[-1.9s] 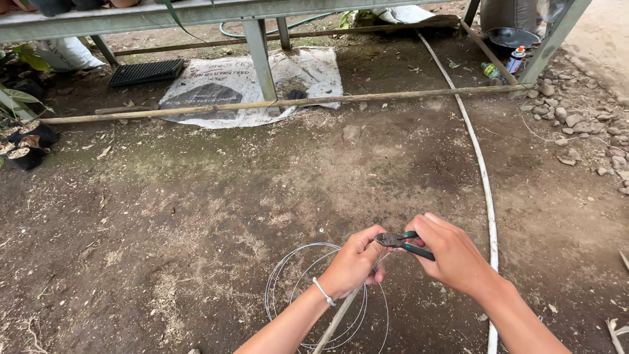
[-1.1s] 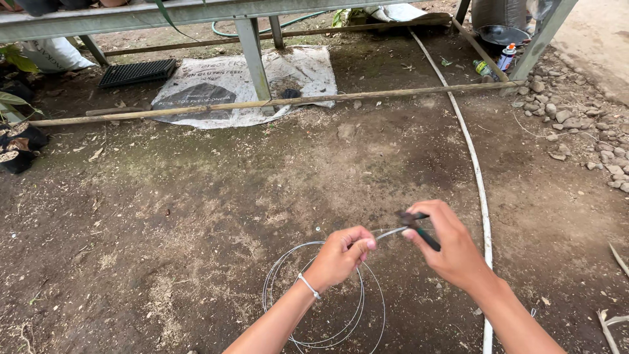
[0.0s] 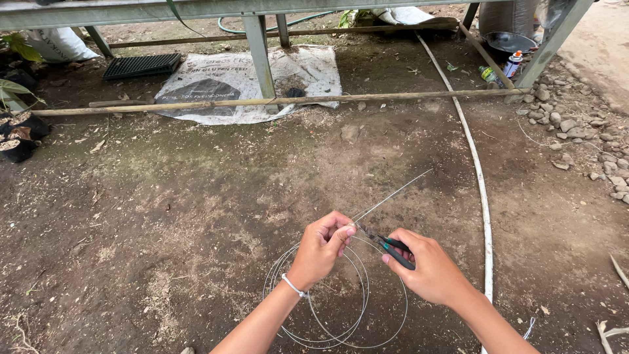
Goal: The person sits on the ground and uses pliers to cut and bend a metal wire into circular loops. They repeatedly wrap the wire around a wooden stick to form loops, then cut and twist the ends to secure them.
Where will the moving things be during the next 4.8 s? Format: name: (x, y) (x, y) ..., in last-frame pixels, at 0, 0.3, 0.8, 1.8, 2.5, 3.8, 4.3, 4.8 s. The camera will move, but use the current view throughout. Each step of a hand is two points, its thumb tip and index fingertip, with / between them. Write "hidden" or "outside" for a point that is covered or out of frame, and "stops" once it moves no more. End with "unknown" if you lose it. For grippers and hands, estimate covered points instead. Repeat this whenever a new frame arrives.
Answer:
pliers with black and teal handles: (389, 247) (388, 249) (387, 250) (388, 257) (393, 243) (360, 317) stops
short thin wooden stick: hidden hidden hidden (241, 315) (289, 319) (331, 256) (343, 299) (331, 289)
cut length of silver wire: hidden hidden hidden hidden hidden (341, 222) (365, 346) (361, 322)
left hand: (354, 228)/(354, 232) (355, 231)/(356, 235) (354, 232)/(355, 236) (355, 239)/(354, 246) (341, 221)/(343, 229) (224, 208)/(234, 212) (274, 209)/(284, 219) (237, 203)/(251, 210)
right hand: (383, 258)/(394, 254) (382, 260)/(392, 258) (388, 258)/(393, 252) (386, 265)/(395, 251) (388, 250)/(396, 253) (369, 261)/(369, 253) (367, 266)/(367, 275) (378, 283)/(378, 289)

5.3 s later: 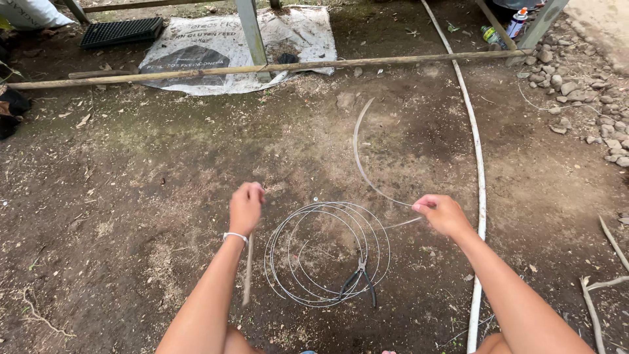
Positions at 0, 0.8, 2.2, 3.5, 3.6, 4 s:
short thin wooden stick: (249, 258) (297, 299) stops
cut length of silver wire: (371, 185) (367, 234) (348, 253) (338, 191) (327, 188) (336, 187)
left hand: (256, 188)/(263, 195) (361, 234)/(365, 220) (372, 232)/(371, 231) (361, 198)/(363, 199) (363, 199)/(364, 199) (365, 203)/(365, 204)
right hand: (416, 206)/(415, 207) (375, 223)/(368, 223) (380, 226)/(379, 225) (371, 203)/(372, 197) (371, 203)/(372, 199) (373, 204)/(369, 204)

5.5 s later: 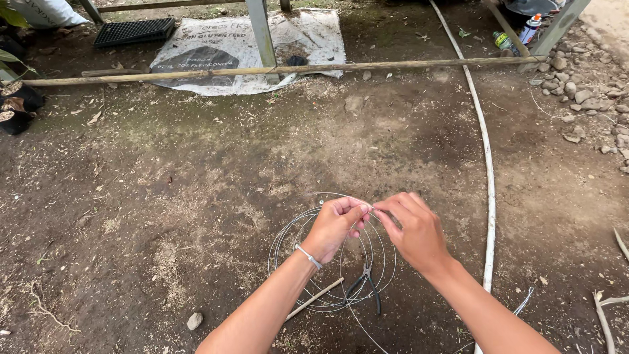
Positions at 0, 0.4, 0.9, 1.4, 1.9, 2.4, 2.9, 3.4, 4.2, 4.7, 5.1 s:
cut length of silver wire: (343, 251) (339, 266) (347, 217) (277, 184) (267, 186) (267, 188) (266, 180) (307, 189) (339, 218) (354, 198) (308, 185)
cut length of silver wire: hidden hidden hidden hidden hidden (278, 279) (308, 187) (373, 198) (430, 230) (425, 186) (399, 239)
left hand: (366, 208)/(370, 210) (367, 210)/(363, 206) (346, 214)/(347, 212) (276, 187)/(273, 188) (266, 188)/(263, 190) (265, 192)/(262, 194) (266, 184)/(265, 185) (307, 191)/(308, 194) (314, 176)/(321, 175) (324, 174)/(330, 173) (276, 159)/(281, 153)
right hand: (377, 215)/(378, 207) (381, 210)/(381, 205) (378, 230)/(383, 213) (357, 282)/(360, 279) (307, 269)/(311, 266) (284, 300)/(286, 294) (309, 231)/(306, 221) (371, 203)/(361, 195) (464, 175)/(450, 181) (437, 180)/(426, 178) (417, 203)/(412, 208)

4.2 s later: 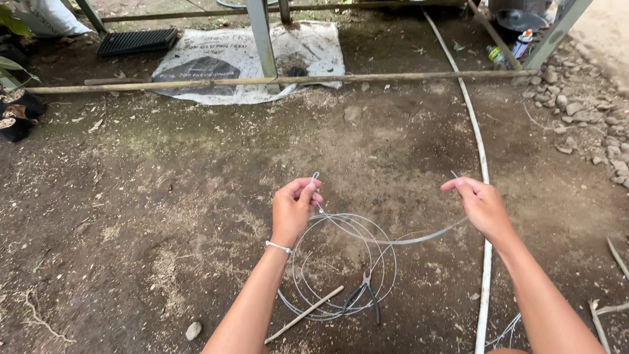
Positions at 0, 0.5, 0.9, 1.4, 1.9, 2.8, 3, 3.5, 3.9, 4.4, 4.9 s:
cut length of silver wire: (339, 226) (353, 206) (309, 193) (375, 149) (387, 164) (375, 202) (378, 209) (383, 208) (380, 208) (384, 213) (393, 213)
cut length of silver wire: (428, 237) (422, 195) (398, 246) (399, 176) (373, 198) (449, 222) (464, 255) (410, 272) (396, 295) (396, 303) (394, 306)
left hand: (314, 185)/(320, 184) (324, 183)/(330, 182) (277, 169)/(282, 162) (332, 162)/(338, 158) (369, 193)/(376, 188) (375, 201)/(384, 201) (380, 207)/(389, 208) (386, 213)/(386, 214) (380, 210)/(381, 205) (384, 217)/(387, 217) (389, 217)/(394, 228)
right hand: (460, 183)/(447, 189) (434, 188)/(423, 187) (415, 210)/(410, 215) (408, 185)/(401, 186) (378, 212)/(370, 211) (383, 205)/(383, 197) (386, 203)/(384, 200) (399, 195)/(396, 198) (407, 192)/(399, 199) (411, 189)/(403, 198) (407, 190)/(411, 183)

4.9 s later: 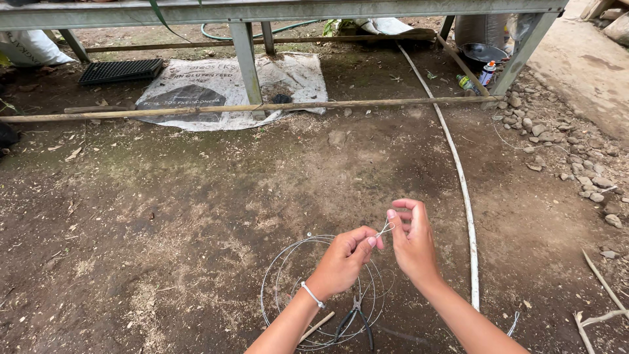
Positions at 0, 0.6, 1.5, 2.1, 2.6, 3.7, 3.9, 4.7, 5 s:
cut length of silver wire: (378, 235) (371, 229) (370, 231) (373, 232) (378, 247) (370, 242) (368, 240) (379, 255) (375, 245)
cut length of silver wire: (385, 330) (376, 326) (386, 322) hidden hidden (355, 353) (348, 349) (326, 350) (343, 349)
left hand: (375, 239)/(380, 249) (368, 231)/(375, 244) (369, 236)/(371, 247) (367, 245)/(365, 245) (373, 253)/(378, 248) (370, 243)/(370, 237) (367, 244)/(368, 235) (374, 257)/(372, 255) (372, 247)/(375, 245)
right hand: (391, 212)/(395, 205) (375, 228)/(368, 208) (374, 237)/(370, 232) (377, 247)/(381, 245) (390, 239)/(391, 234) (385, 237)/(376, 245) (380, 238)/(372, 244) (390, 245)/(389, 244) (383, 242)/(378, 252)

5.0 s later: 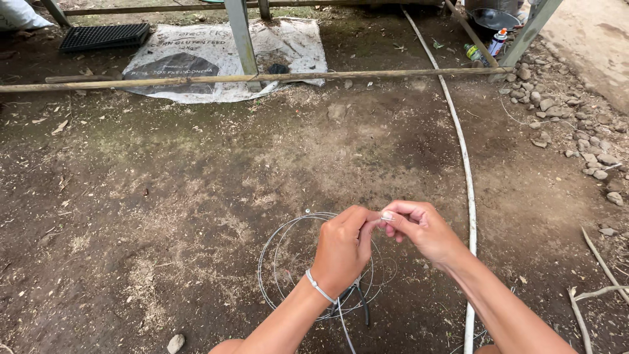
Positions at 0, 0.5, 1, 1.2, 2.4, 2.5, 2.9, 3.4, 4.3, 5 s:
cut length of silver wire: (376, 218) (372, 212) (370, 216) (370, 217) (385, 221) (384, 220) (367, 212) (367, 216) (365, 214) (365, 211)
cut length of silver wire: (342, 320) (344, 317) (327, 322) (333, 320) (337, 324) (336, 325) (333, 313) (333, 314) (340, 314) (346, 313)
left hand: (374, 220)/(378, 218) (366, 215)/(370, 209) (369, 216)/(373, 215) (370, 216)/(375, 218) (380, 234)/(378, 229) (383, 233)/(378, 229) (370, 215)/(367, 214) (368, 218)/(368, 215) (364, 211)/(364, 213) (363, 212)/(365, 210)
right hand: (384, 215)/(379, 225) (382, 215)/(371, 223) (377, 221)/(377, 209) (378, 221)/(379, 212) (390, 213)/(388, 218) (389, 211)/(386, 217) (378, 216)/(379, 203) (375, 222)/(375, 212) (375, 211)/(368, 216) (374, 210)/(367, 219)

